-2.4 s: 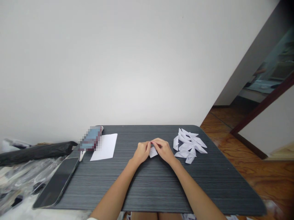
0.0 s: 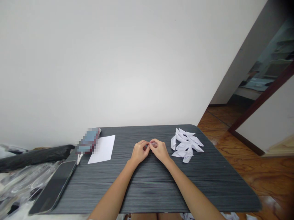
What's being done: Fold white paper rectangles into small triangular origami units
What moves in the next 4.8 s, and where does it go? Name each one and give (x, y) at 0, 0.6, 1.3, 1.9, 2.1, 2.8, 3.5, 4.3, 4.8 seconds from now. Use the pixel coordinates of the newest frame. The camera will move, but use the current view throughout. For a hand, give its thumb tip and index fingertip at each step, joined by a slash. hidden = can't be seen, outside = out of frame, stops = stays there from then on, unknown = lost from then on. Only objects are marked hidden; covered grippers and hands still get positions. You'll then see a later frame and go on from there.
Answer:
left hand: (149, 146)/(151, 146) (145, 143)/(148, 141) (149, 148)/(149, 145) (148, 147)/(150, 144) (150, 149)/(151, 145) (149, 146)/(150, 141) (148, 145)/(148, 141) stops

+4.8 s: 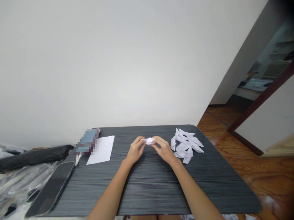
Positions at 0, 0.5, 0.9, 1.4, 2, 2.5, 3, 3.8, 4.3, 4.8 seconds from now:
white folded paper boat: (149, 141) (149, 141) (147, 143) (149, 143) (149, 143) (147, 142) (148, 144) (165, 143) stops
left hand: (145, 144)/(148, 144) (148, 144)/(147, 140) (148, 144)/(148, 145) (146, 141)/(146, 147) (146, 141)/(148, 148) (142, 140)/(146, 141) (144, 143)/(147, 144) (113, 141)/(109, 140) (114, 141)/(114, 137) (112, 140)/(112, 136)
right hand: (153, 145)/(151, 145) (153, 142)/(152, 145) (151, 144)/(152, 143) (154, 140)/(150, 143) (153, 140)/(149, 144) (155, 139)/(151, 136) (154, 146)/(148, 143) (179, 137)/(173, 138) (174, 138)/(169, 140) (172, 138)/(166, 140)

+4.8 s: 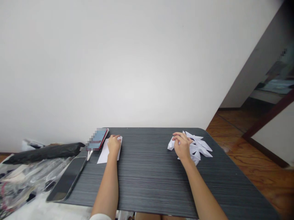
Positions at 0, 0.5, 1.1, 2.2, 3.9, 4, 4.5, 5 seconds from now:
white paper sheet: (110, 150) (111, 151) (113, 151) (108, 164) (147, 138) (146, 139) (146, 144) (147, 141)
left hand: (120, 139)/(120, 136) (120, 138)/(120, 136) (123, 136)/(125, 135) (111, 165)/(114, 164) (144, 142)/(149, 138) (139, 136)/(147, 136) (143, 135)/(139, 127) (143, 137)/(145, 134)
right hand: (178, 140)/(172, 141) (177, 140)/(172, 141) (159, 148)/(153, 151) (157, 175)/(147, 168) (158, 137)/(156, 135) (158, 138)/(156, 137) (154, 147)/(151, 143) (156, 144)/(154, 144)

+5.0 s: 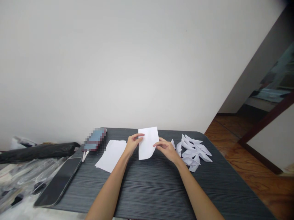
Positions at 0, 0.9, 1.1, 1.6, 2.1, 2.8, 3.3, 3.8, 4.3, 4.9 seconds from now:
white paper sheet: (148, 142) (151, 147) (152, 147) (153, 152) (156, 152) (156, 153) (155, 151) (150, 148) (148, 148) (150, 145)
left hand: (143, 139)/(144, 136) (151, 142)/(152, 142) (151, 143)/(151, 142) (152, 142)/(155, 143) (153, 142)/(154, 149) (154, 143)/(154, 150) (151, 140)/(151, 146) (146, 137)/(147, 143) (144, 138)/(143, 144) (143, 137)/(145, 135)
right hand: (156, 147)/(154, 146) (157, 143)/(156, 142) (159, 141)/(157, 140) (158, 142)/(156, 143) (158, 142)/(157, 143) (158, 142)/(158, 144) (160, 141)/(158, 143) (154, 148)/(153, 149) (150, 153)/(149, 154) (153, 151)/(154, 157)

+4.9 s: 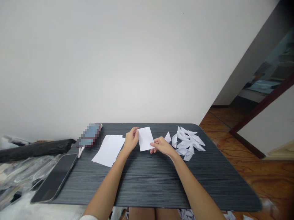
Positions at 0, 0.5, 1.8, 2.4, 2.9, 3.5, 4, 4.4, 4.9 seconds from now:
white paper sheet: (146, 139) (147, 152) (151, 139) (154, 140) (154, 140) (154, 142) (156, 139) stops
left hand: (139, 131)/(141, 129) (148, 141)/(148, 144) (146, 133)/(147, 136) (149, 135)/(150, 139) (149, 135)/(150, 141) (147, 134)/(149, 135) (150, 137)/(153, 139) (149, 136)/(152, 139) (150, 137)/(151, 142)
right hand: (149, 144)/(151, 149) (149, 146)/(151, 152) (153, 136)/(149, 134) (155, 139)/(151, 135) (154, 140)/(151, 136) (155, 139)/(151, 137) (158, 138)/(154, 137) stops

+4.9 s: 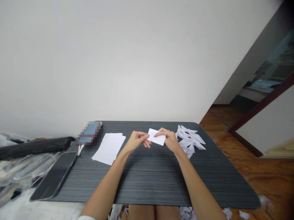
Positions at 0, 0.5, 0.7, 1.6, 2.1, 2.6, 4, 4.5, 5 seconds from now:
white paper sheet: (157, 137) (155, 138) (152, 141) (159, 142) (158, 142) (157, 143) (145, 138) (153, 139) (157, 142)
left hand: (150, 135)/(152, 140) (148, 137)/(149, 142) (145, 138)/(149, 141) (152, 138)/(154, 138) (153, 138)/(155, 138) (152, 137)/(153, 141) (141, 130)/(140, 136) (148, 135)/(152, 129) (152, 141)/(154, 141)
right hand: (159, 137)/(154, 137) (160, 139)/(153, 139) (161, 139)/(154, 131) (158, 132)/(157, 132) (157, 133)/(155, 133) (156, 133)/(154, 132) (154, 136)/(154, 142) (157, 133)/(157, 139) (158, 135)/(159, 141)

